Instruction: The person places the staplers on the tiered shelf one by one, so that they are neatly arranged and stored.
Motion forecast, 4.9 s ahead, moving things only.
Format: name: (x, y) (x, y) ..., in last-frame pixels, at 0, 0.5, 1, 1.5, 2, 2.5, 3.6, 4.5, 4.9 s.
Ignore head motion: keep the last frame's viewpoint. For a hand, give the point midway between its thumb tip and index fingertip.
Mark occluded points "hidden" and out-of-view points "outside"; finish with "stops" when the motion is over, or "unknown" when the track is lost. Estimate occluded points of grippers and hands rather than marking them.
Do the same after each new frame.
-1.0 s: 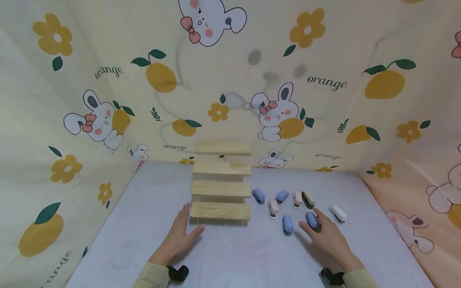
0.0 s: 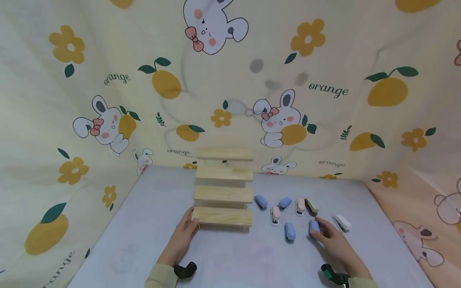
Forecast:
blue mini stapler: (314, 228) (314, 228) (315, 228) (281, 199) (230, 167) (210, 147) stops
right hand: (317, 223) (316, 222) (318, 221) (283, 195) (233, 166) (213, 144) (239, 157) (325, 199) (337, 210)

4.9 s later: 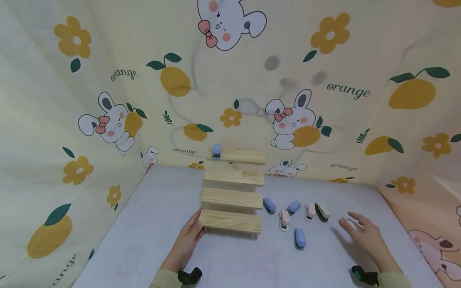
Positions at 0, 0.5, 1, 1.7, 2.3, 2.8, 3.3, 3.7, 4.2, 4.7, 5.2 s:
white mini stapler: hidden (350, 230) (351, 229) (337, 218) (308, 194) (281, 177) (259, 162) (245, 152) (239, 150) stops
right hand: (349, 216) (351, 221) (351, 222) (340, 211) (308, 190) (280, 175) (259, 160) (246, 150) (239, 149) (238, 150) (251, 154)

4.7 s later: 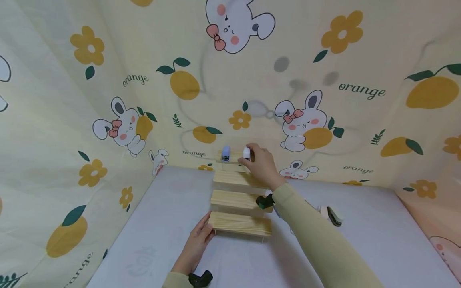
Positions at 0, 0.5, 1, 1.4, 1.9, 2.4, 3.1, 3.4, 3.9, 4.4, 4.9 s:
blue mini stapler: (311, 245) (311, 245) (311, 245) (311, 245) (311, 245) (312, 241) (312, 240) (313, 237) (314, 225) (304, 208) (289, 184)
right hand: (247, 153) (260, 156) (288, 182) (306, 209) (313, 228) (312, 236) (312, 236) (313, 232) (314, 220) (305, 205) (290, 181)

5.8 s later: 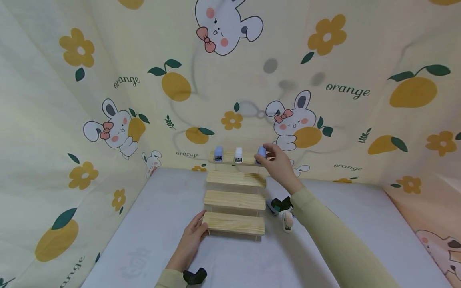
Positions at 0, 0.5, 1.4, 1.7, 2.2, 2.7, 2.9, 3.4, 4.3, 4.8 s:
right hand: (263, 151) (260, 151) (277, 180) (283, 198) (289, 212) (289, 215) (289, 216) (289, 218) (289, 219) (290, 211)

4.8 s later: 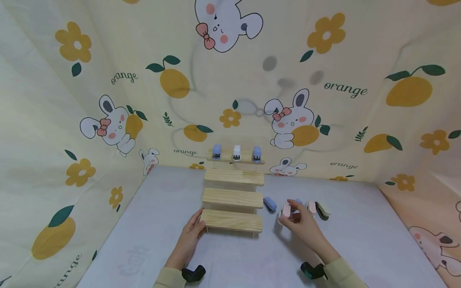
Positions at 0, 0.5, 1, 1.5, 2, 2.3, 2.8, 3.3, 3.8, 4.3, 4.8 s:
pink mini stapler: (285, 211) (276, 196) (252, 182) (228, 175) (215, 170) stops
right hand: (287, 209) (278, 193) (254, 180) (231, 173) (219, 170) (219, 172) (219, 173) (219, 173) (233, 182) (271, 188) (274, 195)

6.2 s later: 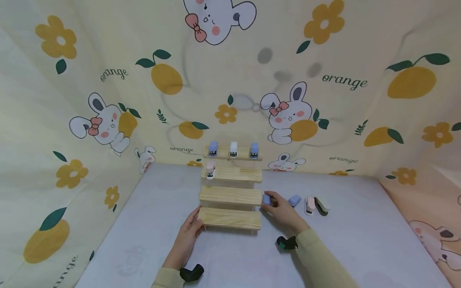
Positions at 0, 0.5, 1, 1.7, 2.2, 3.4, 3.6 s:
blue mini stapler: (266, 199) (267, 199) (267, 199) (269, 202) (277, 191) (237, 171) (234, 169)
right hand: (267, 197) (268, 198) (269, 198) (271, 198) (280, 187) (241, 170) (239, 172)

